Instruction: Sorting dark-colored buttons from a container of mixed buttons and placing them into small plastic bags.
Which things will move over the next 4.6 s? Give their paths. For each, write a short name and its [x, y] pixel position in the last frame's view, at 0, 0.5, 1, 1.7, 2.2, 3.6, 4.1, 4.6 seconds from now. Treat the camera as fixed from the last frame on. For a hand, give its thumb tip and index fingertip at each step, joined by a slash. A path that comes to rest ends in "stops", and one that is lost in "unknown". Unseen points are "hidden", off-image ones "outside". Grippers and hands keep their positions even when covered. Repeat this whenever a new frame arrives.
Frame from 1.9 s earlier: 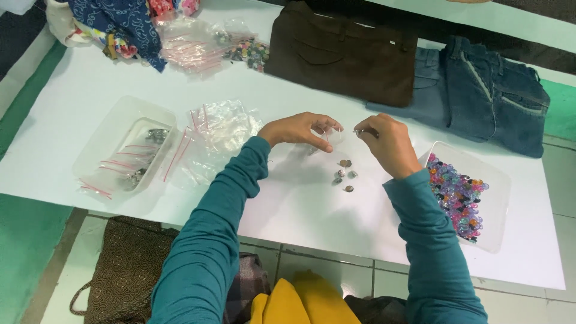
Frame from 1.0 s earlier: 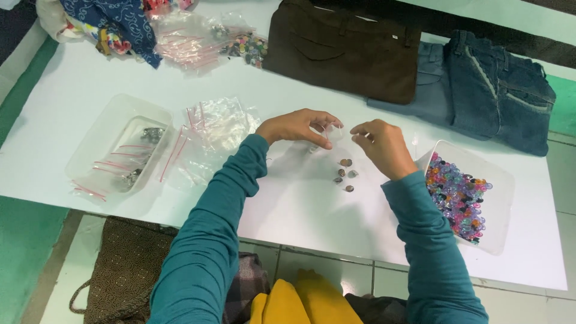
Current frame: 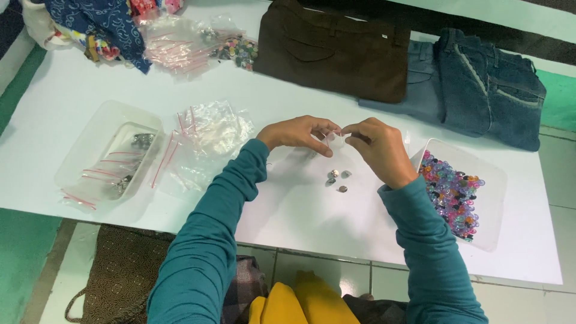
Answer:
left hand: [332, 157]/[342, 133] [331, 155]/[340, 130] [330, 155]/[338, 130] [338, 166]/[349, 142] [332, 160]/[341, 136] [338, 170]/[354, 145] [334, 142]/[349, 126] [334, 119]/[340, 114]
right hand: [352, 139]/[346, 131] [355, 155]/[351, 147] [329, 174]/[325, 171] [353, 144]/[349, 138] [357, 149]/[354, 144] [348, 152]/[340, 141] [349, 134]/[346, 121] [339, 141]/[339, 134]

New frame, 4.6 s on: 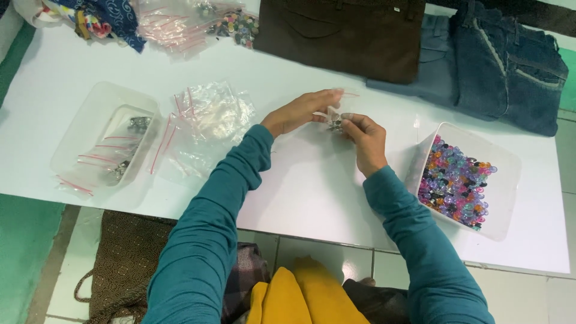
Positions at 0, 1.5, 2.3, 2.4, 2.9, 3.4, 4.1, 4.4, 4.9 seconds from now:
small clear zip bag: [339, 113] [342, 122] [353, 108] [355, 106] [357, 108] [353, 111] [343, 111] [327, 107] [253, 114]
left hand: [338, 98]/[344, 93] [338, 124]/[336, 122] [352, 112]/[351, 115] [353, 112]/[352, 113] [357, 109]/[352, 113] [358, 104]/[358, 99] [349, 102]/[351, 102] [334, 93]/[336, 95] [250, 100]/[253, 85]
right hand: [342, 122]/[342, 114] [342, 119]/[340, 120] [365, 100]/[362, 101] [368, 99]/[364, 100] [376, 95]/[364, 102] [371, 97]/[366, 101] [334, 116]/[338, 114] [331, 102]/[332, 101] [265, 109]/[267, 110]

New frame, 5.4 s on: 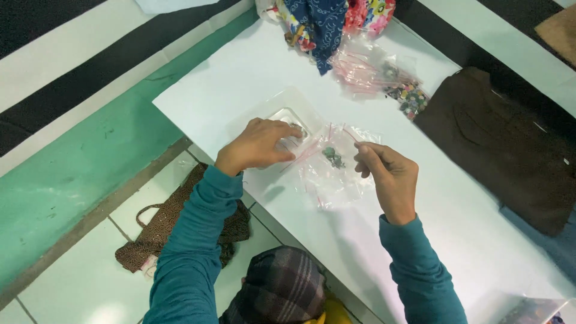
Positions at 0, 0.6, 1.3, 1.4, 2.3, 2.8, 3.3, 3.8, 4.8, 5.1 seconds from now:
small clear zip bag: [337, 149] [310, 104] [289, 133] [289, 133] hidden hidden hidden hidden hidden hidden
left hand: [294, 156]/[301, 137] [282, 138]/[288, 134] [276, 141]/[291, 114] [276, 141]/[295, 113] [287, 160]/[304, 143] [490, 299]/[509, 287] outside outside outside outside
right hand: [363, 148]/[358, 145] [327, 102]/[324, 99] [296, 135]/[296, 130] [293, 140]/[294, 134] outside outside outside outside outside outside

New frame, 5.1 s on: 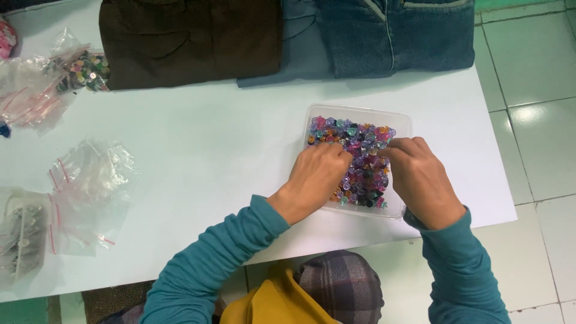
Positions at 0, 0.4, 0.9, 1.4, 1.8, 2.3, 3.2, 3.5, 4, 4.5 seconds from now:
dark round button: hidden hidden hidden [326, 193] [305, 188] [250, 180] [233, 183] stops
dark round button: hidden hidden [364, 164] [360, 176] [320, 180] [279, 185] [252, 188] [244, 188] stops
left hand: [339, 164]/[340, 167] [343, 155]/[346, 156] [345, 175]/[346, 167] [325, 205]/[330, 191] [305, 196]/[308, 181] [245, 185]/[244, 178] [303, 174]/[303, 165] [334, 153]/[334, 156] [326, 157]/[328, 160] [340, 175]/[339, 170]
right hand: [392, 157]/[381, 154] [368, 157]/[368, 153] [367, 168]/[364, 161] [364, 181]/[360, 171] [379, 163]/[381, 161] [287, 188]/[286, 184] [347, 145]/[347, 140] [354, 151]/[350, 147] [358, 173]/[354, 171] [358, 178]/[355, 172]

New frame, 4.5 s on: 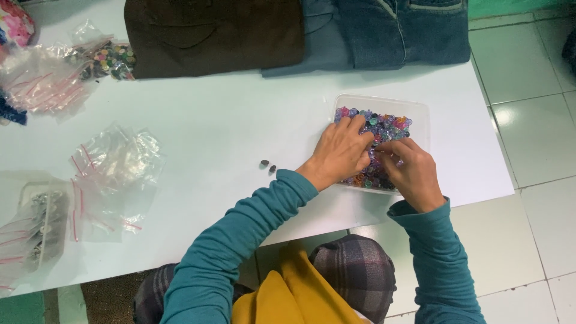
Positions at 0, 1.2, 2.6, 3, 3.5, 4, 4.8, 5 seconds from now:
left hand: [364, 152]/[362, 148] [261, 177]/[257, 177] [347, 136]/[349, 139] [337, 132]/[339, 132] [260, 150]/[263, 146] [257, 152]/[261, 148] [356, 146]/[362, 144] [349, 144]/[356, 140]
right hand: [381, 154]/[378, 149] [279, 178]/[280, 179] [369, 137]/[367, 132] [366, 133]/[365, 129] [282, 147]/[277, 142] [280, 154]/[277, 151] [366, 158]/[364, 151] [378, 166]/[373, 162]

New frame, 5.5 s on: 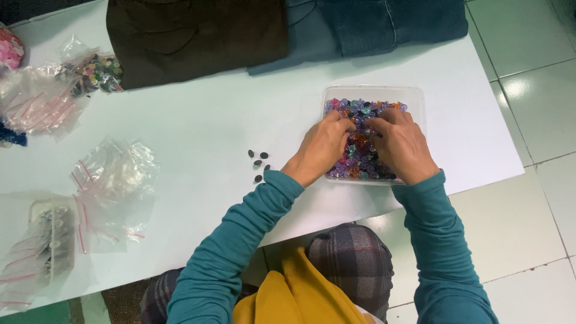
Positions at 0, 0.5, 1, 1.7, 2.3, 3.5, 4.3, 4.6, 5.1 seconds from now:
left hand: [345, 134]/[351, 130] [350, 129]/[352, 126] [353, 135]/[357, 127] [311, 142]/[319, 128] [259, 196]/[263, 193] [348, 137]/[358, 126] [344, 137]/[351, 126] [338, 134]/[348, 115] [335, 134]/[347, 116]
right hand: [376, 137]/[369, 125] [364, 145]/[360, 141] [359, 135]/[358, 131] [364, 137]/[364, 133] [277, 188]/[277, 186] [365, 146]/[364, 140] [366, 136]/[360, 135] [384, 136]/[360, 117] [391, 162]/[362, 163]

